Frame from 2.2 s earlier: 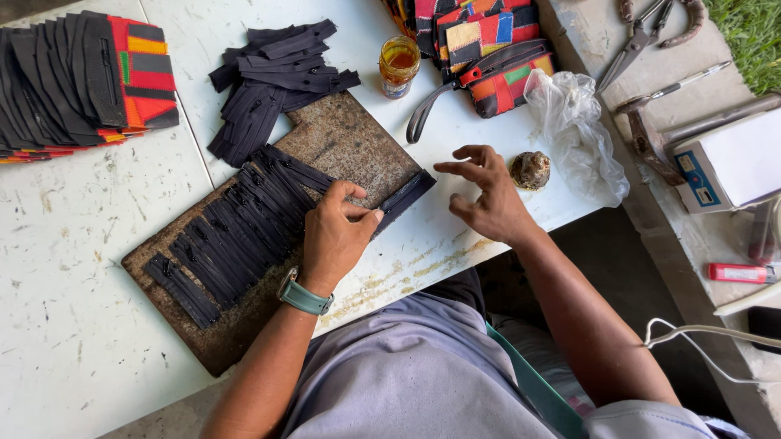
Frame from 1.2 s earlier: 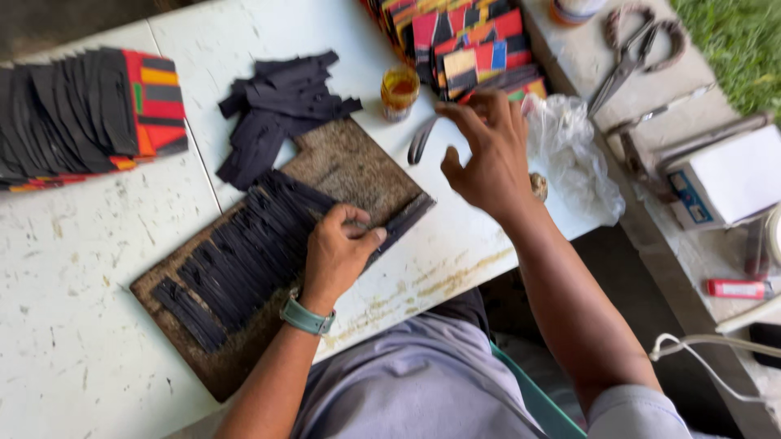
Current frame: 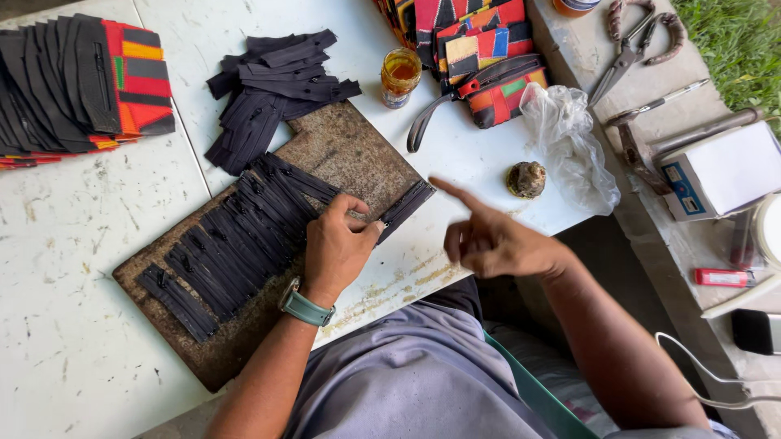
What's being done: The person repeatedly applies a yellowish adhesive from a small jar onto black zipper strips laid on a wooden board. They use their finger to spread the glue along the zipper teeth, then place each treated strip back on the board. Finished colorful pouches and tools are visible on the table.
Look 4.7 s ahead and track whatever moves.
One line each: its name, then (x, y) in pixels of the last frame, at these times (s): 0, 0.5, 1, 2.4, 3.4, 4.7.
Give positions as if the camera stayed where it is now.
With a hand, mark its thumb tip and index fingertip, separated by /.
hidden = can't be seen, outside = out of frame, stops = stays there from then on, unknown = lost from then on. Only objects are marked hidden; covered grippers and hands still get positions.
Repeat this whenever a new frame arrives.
black zipper strip: (403, 210) (404, 211) (403, 213) (402, 214) (401, 214) (187, 308)
left hand: (380, 224)/(363, 213) (381, 225)/(364, 213) (382, 225)/(364, 214) (381, 227)/(364, 216) (377, 229)/(360, 218) (200, 302)/(164, 291)
right hand: (469, 267)/(433, 181) (460, 273)/(428, 202) (438, 291)/(412, 206) (461, 243)/(437, 193) (435, 248)/(421, 209) (428, 221)/(428, 180)

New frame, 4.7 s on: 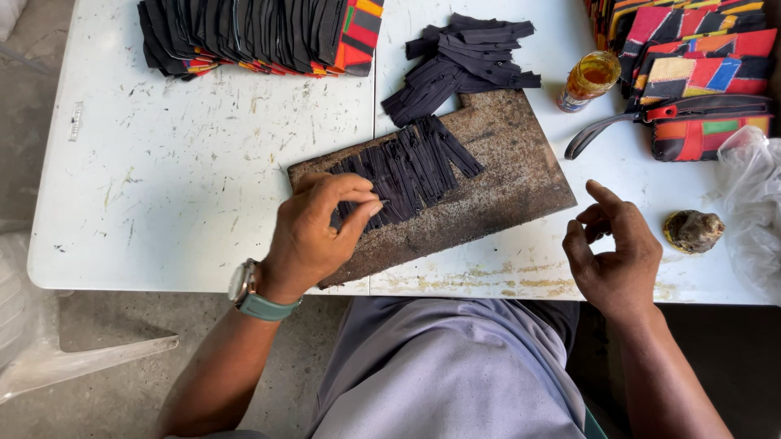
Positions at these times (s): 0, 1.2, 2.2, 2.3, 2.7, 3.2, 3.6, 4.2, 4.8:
black zipper strip: hidden hidden hidden hidden hidden (521, 80) (557, 191) (555, 204) (559, 204)
left hand: (377, 206)/(364, 184) (371, 157)/(370, 138) (398, 116)/(385, 102) (433, 104)/(432, 90) (480, 89)/(493, 87) (512, 74)/(516, 61) (567, 187)/(571, 181) (567, 194)/(566, 177) (562, 200)/(569, 185)
right hand: (573, 225)/(591, 186) (409, 240)/(410, 153) (501, 202)/(515, 135) (589, 141)/(609, 91) (633, 101)/(600, 84) (647, 100)/(615, 75) (650, 109)/(631, 78) (642, 223)/(635, 182) (628, 218)/(633, 174)

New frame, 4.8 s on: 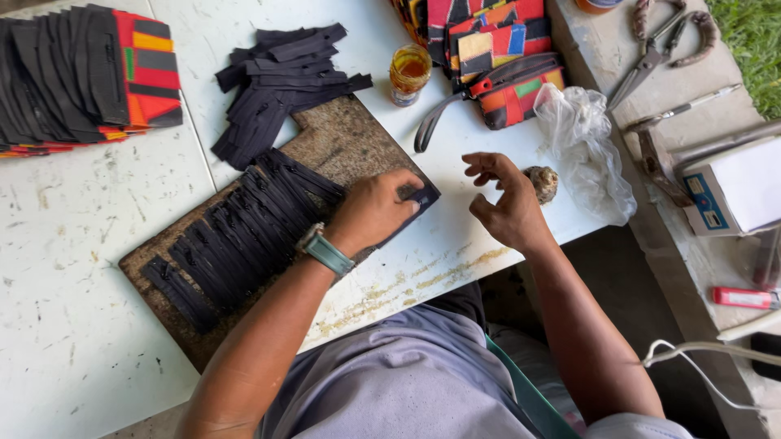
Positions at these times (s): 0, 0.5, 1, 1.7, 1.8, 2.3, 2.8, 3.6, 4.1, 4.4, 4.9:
black zipper strip: (415, 209) (419, 201) (423, 196) (417, 207) (399, 203) (409, 209) (404, 211) stops
left hand: (416, 204)/(418, 187) (420, 202)/(420, 190) (419, 204)/(412, 196) (416, 213)/(409, 196) (404, 200)/(398, 188) (407, 212)/(401, 207) (387, 228)/(374, 204) (384, 228)/(369, 207) (379, 225)/(367, 198) stops
right hand: (477, 204)/(467, 161) (467, 215)/(447, 182) (460, 217)/(448, 158) (464, 187)/(503, 123) (485, 180)/(515, 117) (468, 222)/(475, 154) (452, 215)/(458, 144) (456, 211)/(439, 152) (448, 67)/(415, 60) (452, 72)/(416, 66) (470, 236)/(451, 142)

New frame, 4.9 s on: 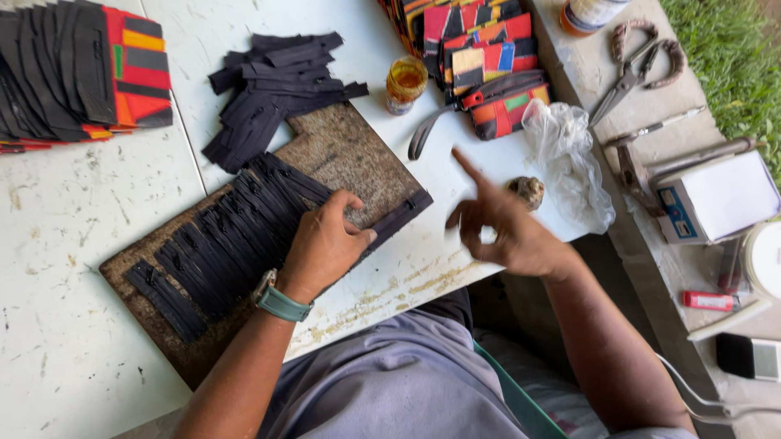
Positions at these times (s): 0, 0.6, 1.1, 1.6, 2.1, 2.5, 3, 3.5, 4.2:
left hand: (371, 234)/(357, 205) (374, 240)/(359, 210) (373, 239)/(359, 211) (372, 240)/(358, 212) (372, 244)/(359, 214) (370, 235)/(355, 208) (373, 237)/(361, 209) (376, 240)/(362, 215) (409, 195)/(411, 201)
right hand: (466, 247)/(450, 154) (444, 290)/(427, 206) (414, 306)/(395, 240) (417, 296)/(385, 243) (454, 123)/(449, 97) (427, 77)/(410, 69) (459, 227)/(428, 189) (474, 228)/(443, 195) (456, 106)/(420, 75)

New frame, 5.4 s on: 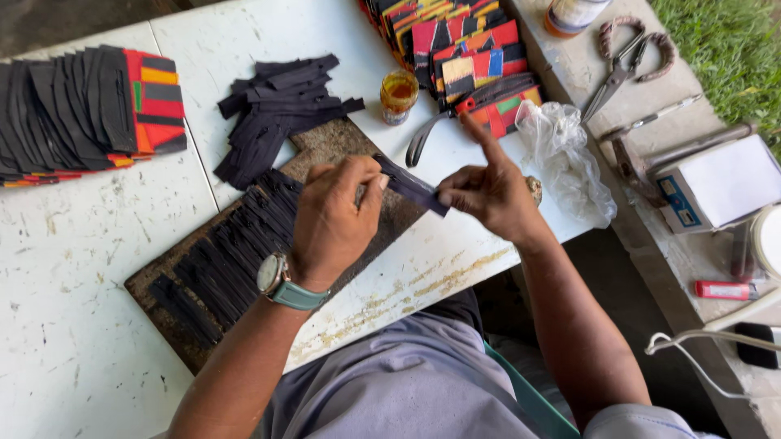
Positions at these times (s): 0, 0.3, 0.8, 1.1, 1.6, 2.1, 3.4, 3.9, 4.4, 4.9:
black zipper strip: (410, 187) (404, 202) (379, 218) (392, 209) (399, 230) stops
left hand: (385, 180)/(376, 173) (375, 203)/(362, 183) (375, 215)/(361, 193) (376, 205)/(360, 181) (377, 243)/(355, 222) (376, 236)/(357, 218) (376, 240)/(359, 224) stops
right hand: (440, 197)/(466, 115) (445, 200)/(455, 135) (439, 214)/(468, 131) (413, 237)/(421, 158) (431, 208)/(447, 161) (442, 203)/(459, 147) (412, 319)/(388, 249) (415, 305)/(388, 260) (459, 240)/(425, 203) (464, 229)/(428, 198)

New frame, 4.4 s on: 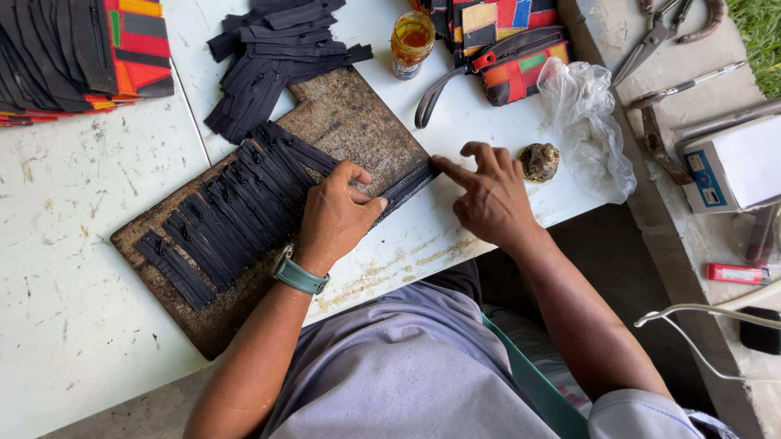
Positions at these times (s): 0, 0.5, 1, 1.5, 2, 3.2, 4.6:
black zipper strip: (406, 188) (408, 187) (407, 185) (395, 187) (400, 189) (402, 180) (186, 247)
left hand: (385, 200)/(366, 181) (384, 200)/(367, 183) (383, 195)/(365, 176) (376, 192)/(361, 168) (381, 192)/(362, 174) (378, 187)/(360, 171) (157, 226)/(141, 208)
right hand: (470, 205)/(438, 164) (477, 195)/(441, 159) (476, 198)/(453, 168) (477, 196)/(458, 152) (474, 193)/(434, 158) (479, 188)/(455, 157) (308, 279)/(272, 177)

